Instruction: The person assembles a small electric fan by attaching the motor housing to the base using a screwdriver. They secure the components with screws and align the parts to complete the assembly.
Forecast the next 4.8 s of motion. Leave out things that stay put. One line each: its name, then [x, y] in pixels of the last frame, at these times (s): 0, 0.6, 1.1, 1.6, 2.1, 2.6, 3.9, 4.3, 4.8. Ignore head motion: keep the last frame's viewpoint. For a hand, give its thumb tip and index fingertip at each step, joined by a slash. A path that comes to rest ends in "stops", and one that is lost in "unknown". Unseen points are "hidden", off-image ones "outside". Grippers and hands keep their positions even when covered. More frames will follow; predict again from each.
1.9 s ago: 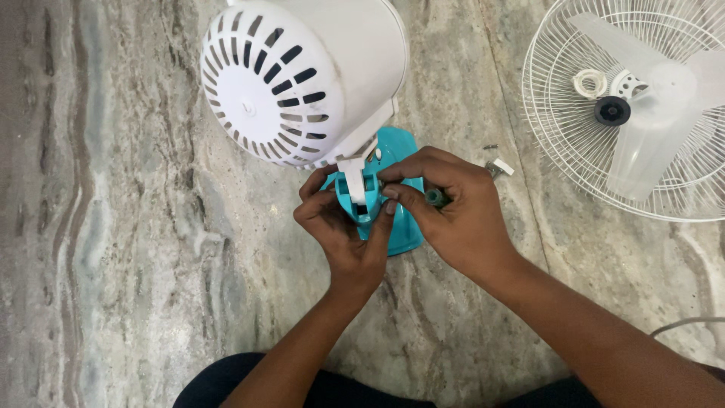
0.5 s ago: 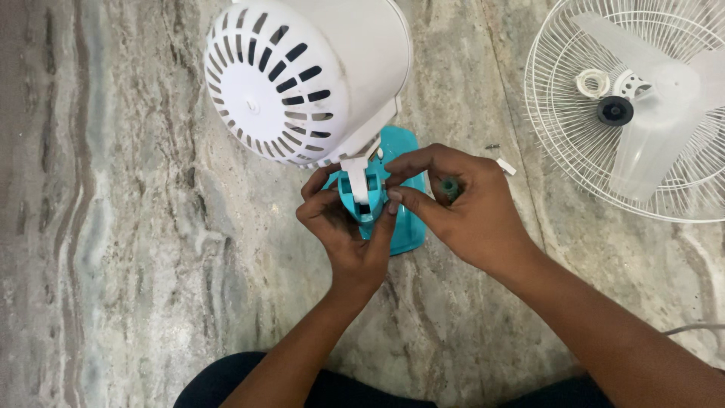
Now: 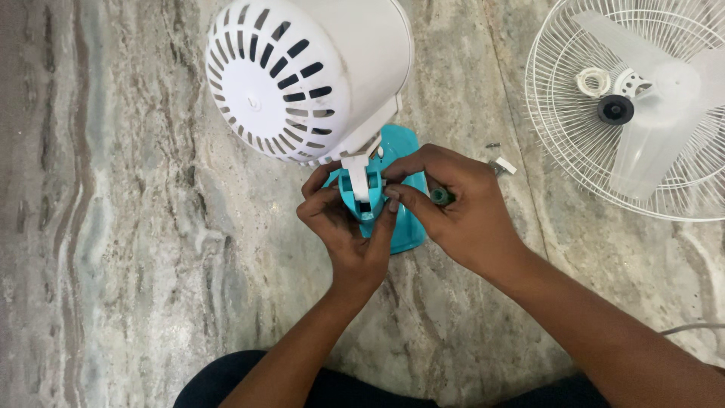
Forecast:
table fan body with white motor housing and teal base: [357, 168] [351, 166] [362, 164] [360, 163] [362, 147] [360, 141] [372, 146] [387, 147] [376, 171]
green-handled screwdriver: [439, 196] [426, 205] [426, 214] [417, 210] [410, 172] [431, 205] [448, 176] [418, 179] [442, 179]
left hand: [391, 203]/[337, 187] [386, 202]/[333, 184] [389, 202]/[341, 179] [389, 200]/[340, 176] [384, 196]/[339, 161] [379, 192]/[338, 154] [384, 201]/[342, 154] [387, 206]/[362, 157] [413, 215]/[393, 170]
right hand: [398, 195]/[395, 174] [391, 191]/[390, 177] [395, 192]/[397, 172] [392, 194]/[397, 170] [385, 158]/[382, 172] [382, 186]/[391, 165] [413, 176]/[417, 178] [361, 208]/[409, 153] [399, 213]/[390, 156]

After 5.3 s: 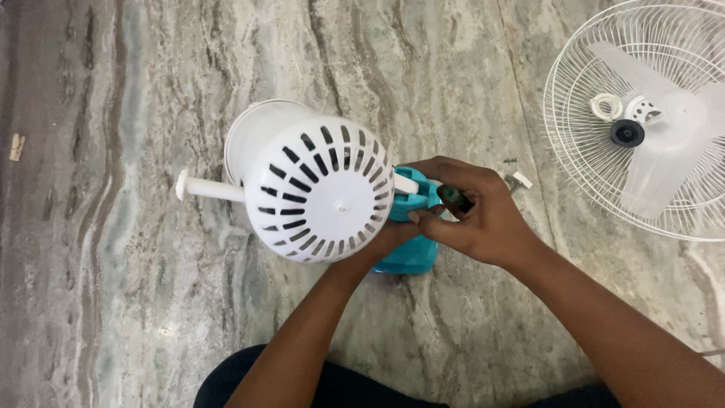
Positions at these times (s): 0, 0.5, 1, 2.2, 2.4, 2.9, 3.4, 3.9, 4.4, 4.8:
table fan body with white motor housing and teal base: [391, 190] [382, 155] [386, 145] [384, 140] [383, 139] [379, 141] [386, 141] [391, 145] stops
green-handled screwdriver: [452, 197] [482, 157] [461, 172] [439, 174] [432, 178] [436, 170] [437, 174] [429, 172] [429, 168] [451, 182]
left hand: [433, 219]/[419, 190] [436, 192]/[407, 197] [440, 177]/[422, 177] [432, 174]/[417, 181] [429, 174]/[412, 183] [425, 174]/[411, 167] [428, 177]/[409, 180] [430, 182]/[411, 187] [433, 180]/[417, 192] [436, 178]/[413, 188]
right hand: [419, 218]/[402, 173] [473, 142]/[445, 131] [459, 192]/[472, 168] [431, 187]/[448, 169] [427, 191]/[452, 178] [431, 188]/[452, 155] [429, 187]/[450, 185] [425, 183]/[444, 178] [438, 190]/[442, 169] [435, 182]/[432, 187]

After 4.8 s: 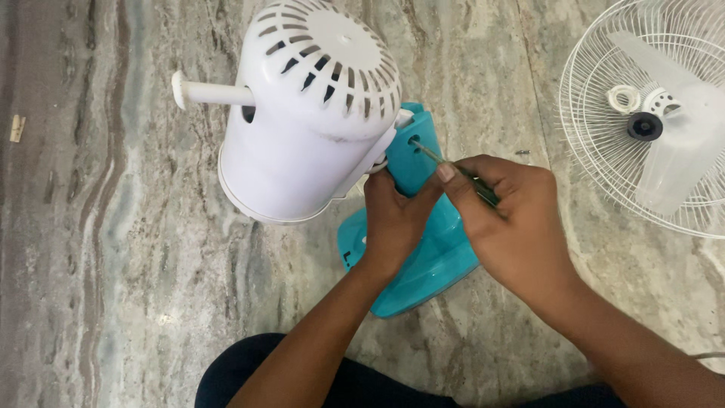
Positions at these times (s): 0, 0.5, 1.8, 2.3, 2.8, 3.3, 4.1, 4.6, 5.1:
green-handled screwdriver: [462, 176] [441, 159] [431, 158] [435, 162] [443, 169] [435, 157] [432, 159] [456, 174] [439, 162]
left hand: [445, 171]/[421, 182] [442, 174]/[425, 182] [432, 175]/[414, 188] [439, 169]/[421, 186] [441, 169]/[417, 184] [439, 172]/[419, 187] [439, 175]/[415, 198] [439, 174]/[431, 175] [448, 171]/[417, 195]
right hand: [446, 176]/[442, 181] [446, 178]/[457, 164] [441, 183]/[447, 159] [438, 175]/[434, 178] [438, 178]/[448, 170] [445, 181]/[453, 161] [439, 183]/[447, 163] [445, 182]/[454, 168] [447, 173]/[445, 177]

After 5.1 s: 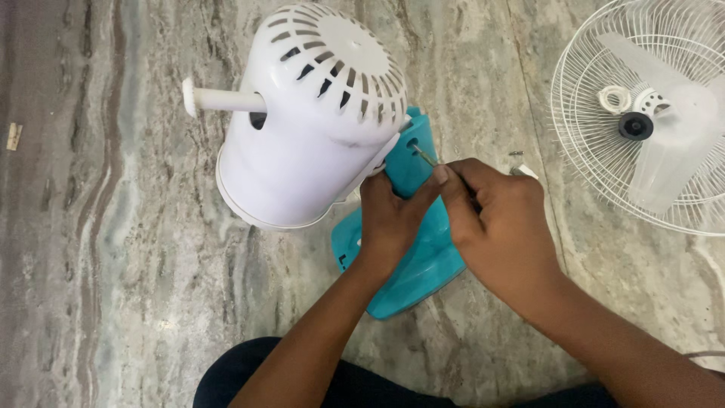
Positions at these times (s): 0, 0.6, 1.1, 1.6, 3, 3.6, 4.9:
table fan body with white motor housing and teal base: [398, 145] [400, 147] [394, 146] [351, 181] [354, 127] [340, 121] [370, 113]
green-handled screwdriver: [433, 163] [436, 164] [431, 172] [445, 205] [432, 193] [425, 177] [415, 134]
left hand: [443, 172]/[413, 197] [442, 179]/[418, 196] [439, 190]/[419, 171] [368, 260]/[382, 209] [386, 189]/[378, 132] [369, 156]/[321, 126] [384, 149]/[352, 105]
right hand: [441, 174]/[439, 178] [442, 184]/[454, 170] [442, 182]/[429, 207] [403, 236]/[424, 199] [401, 217]/[405, 167] [418, 184]/[411, 163] [434, 166]/[431, 145]

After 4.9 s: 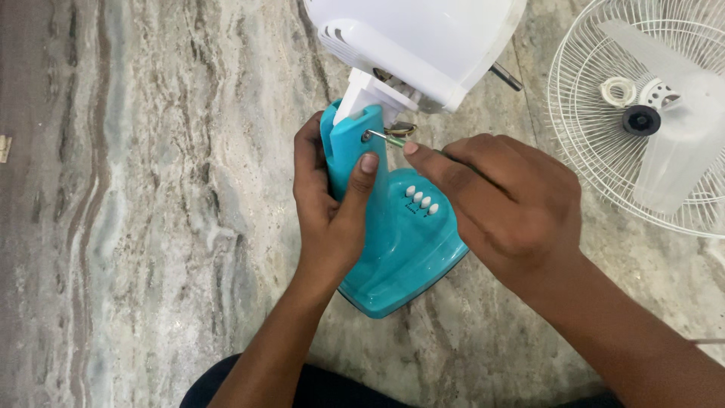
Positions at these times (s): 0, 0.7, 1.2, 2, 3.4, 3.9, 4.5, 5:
table fan body with white motor housing and teal base: [356, 119] [349, 120] [324, 126] [380, 124] stops
green-handled screwdriver: [397, 141] [397, 156] [453, 154] [442, 143] [431, 141] [428, 142] [421, 139] [408, 135]
left hand: [370, 155]/[338, 112] [366, 156]/[329, 115] [365, 166]/[310, 143] [443, 197]/[410, 131] [441, 176]/[391, 147] [441, 176]/[390, 148] [442, 176]/[386, 145] [436, 181]/[384, 147]
right hand: [418, 172]/[413, 152] [419, 172]/[408, 159] [450, 168]/[443, 140] [448, 155]/[437, 130] [443, 164]/[442, 139] [440, 165]/[436, 136] [435, 162]/[428, 133] [429, 166]/[449, 153]

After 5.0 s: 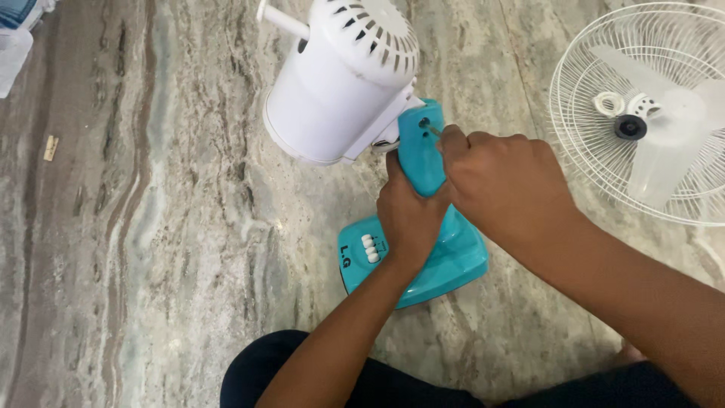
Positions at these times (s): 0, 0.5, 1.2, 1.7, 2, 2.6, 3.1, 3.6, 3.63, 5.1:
table fan body with white motor housing and teal base: [408, 127] [409, 127] [404, 124] [405, 125] [402, 127] [405, 126] [406, 130] [407, 128] [407, 129] [412, 158]
green-handled screwdriver: [436, 133] [443, 152] [442, 141] [429, 132] [438, 139] [431, 133] [432, 136] [433, 139] [434, 139] [503, 225]
right hand: [454, 157]/[470, 147] [439, 154]/[446, 141] [434, 138]/[442, 137] [434, 134]/[451, 147] [434, 141]/[445, 146] [438, 143]/[438, 154] [457, 169]/[458, 161] [439, 148]/[447, 168] [440, 147]/[447, 168] [512, 235]/[505, 238]

